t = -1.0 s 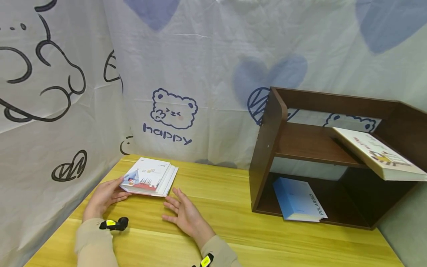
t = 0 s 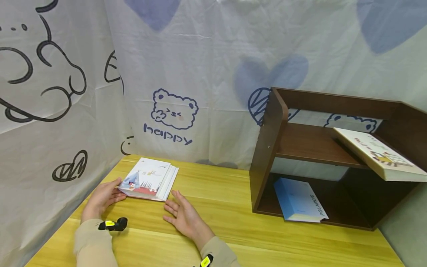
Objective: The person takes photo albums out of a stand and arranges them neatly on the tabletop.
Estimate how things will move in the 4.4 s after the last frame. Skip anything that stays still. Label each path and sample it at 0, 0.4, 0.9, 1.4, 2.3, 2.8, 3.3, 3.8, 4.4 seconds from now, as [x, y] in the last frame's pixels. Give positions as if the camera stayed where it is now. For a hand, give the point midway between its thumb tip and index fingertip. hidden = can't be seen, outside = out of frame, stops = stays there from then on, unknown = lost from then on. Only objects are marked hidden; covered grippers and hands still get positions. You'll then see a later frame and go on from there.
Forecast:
left hand: [127, 179] [126, 178] [124, 175] [122, 173] [126, 161] [130, 153] [134, 148] [140, 145] [148, 144]

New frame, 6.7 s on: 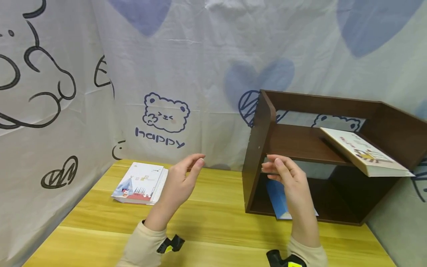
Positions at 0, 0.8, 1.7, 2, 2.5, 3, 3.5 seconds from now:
left hand: [203, 157] [231, 160] [264, 167] [271, 168] [282, 170] [294, 173] [309, 179]
right hand: [267, 158] [291, 161] [324, 166] [333, 168] [350, 170] [372, 170] [384, 174]

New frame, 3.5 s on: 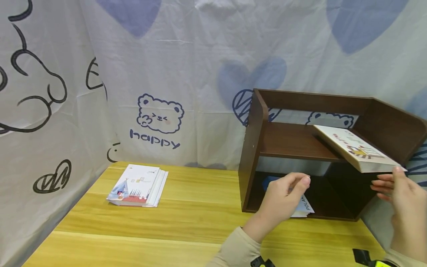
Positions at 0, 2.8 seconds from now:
left hand: [302, 177] [334, 162]
right hand: [376, 170] [390, 170]

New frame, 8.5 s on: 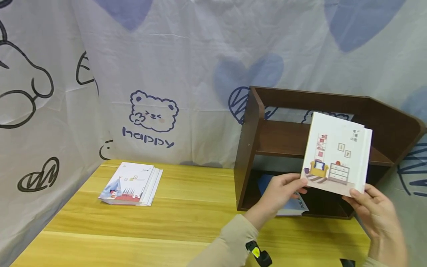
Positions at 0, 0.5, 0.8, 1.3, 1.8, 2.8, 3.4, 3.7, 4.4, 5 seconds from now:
white photo album with yellow armchair illustration: [336, 155] [332, 154] [328, 155] [321, 155] [313, 155] [291, 154] [278, 155] [270, 157] [250, 161] [235, 165]
left hand: [301, 177] [296, 177] [291, 177] [283, 177] [275, 178] [254, 179] [241, 180] [233, 182] [216, 187] [206, 190]
right hand: [344, 184] [339, 184] [334, 183] [324, 182] [317, 182] [296, 179] [284, 179] [277, 180] [260, 185] [249, 189]

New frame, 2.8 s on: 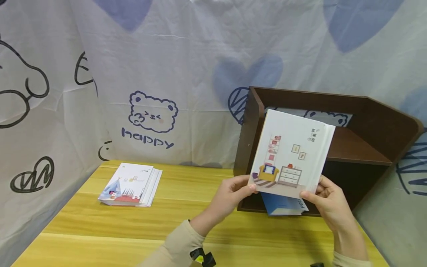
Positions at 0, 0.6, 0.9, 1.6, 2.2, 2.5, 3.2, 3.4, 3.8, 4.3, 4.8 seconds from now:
white photo album with yellow armchair illustration: [292, 154] [278, 156] [270, 157] [250, 161] [236, 165] [230, 167] [221, 169] [219, 168] [213, 167] [208, 165] [206, 167]
left hand: [254, 179] [241, 180] [234, 182] [216, 188] [206, 191] [202, 192] [195, 192] [192, 192] [188, 190] [184, 188] [183, 187]
right hand: [296, 179] [284, 179] [278, 180] [260, 185] [249, 189] [245, 191] [235, 192] [233, 191] [228, 190] [223, 187] [220, 187]

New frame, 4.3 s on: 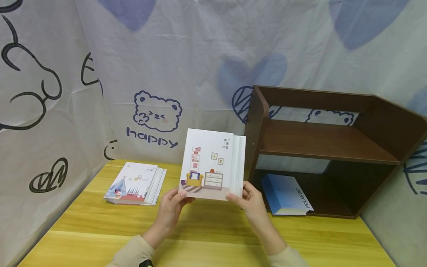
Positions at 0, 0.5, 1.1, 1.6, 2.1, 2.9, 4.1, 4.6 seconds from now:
white photo album with yellow armchair illustration: [212, 165] [210, 166] [209, 168] [209, 172] [208, 176] [207, 182] [207, 188] [207, 188]
left hand: [189, 187] [187, 186] [190, 187] [191, 190] [192, 193] stops
right hand: [227, 187] [224, 187] [222, 187] [222, 188] [222, 191] [221, 193] stops

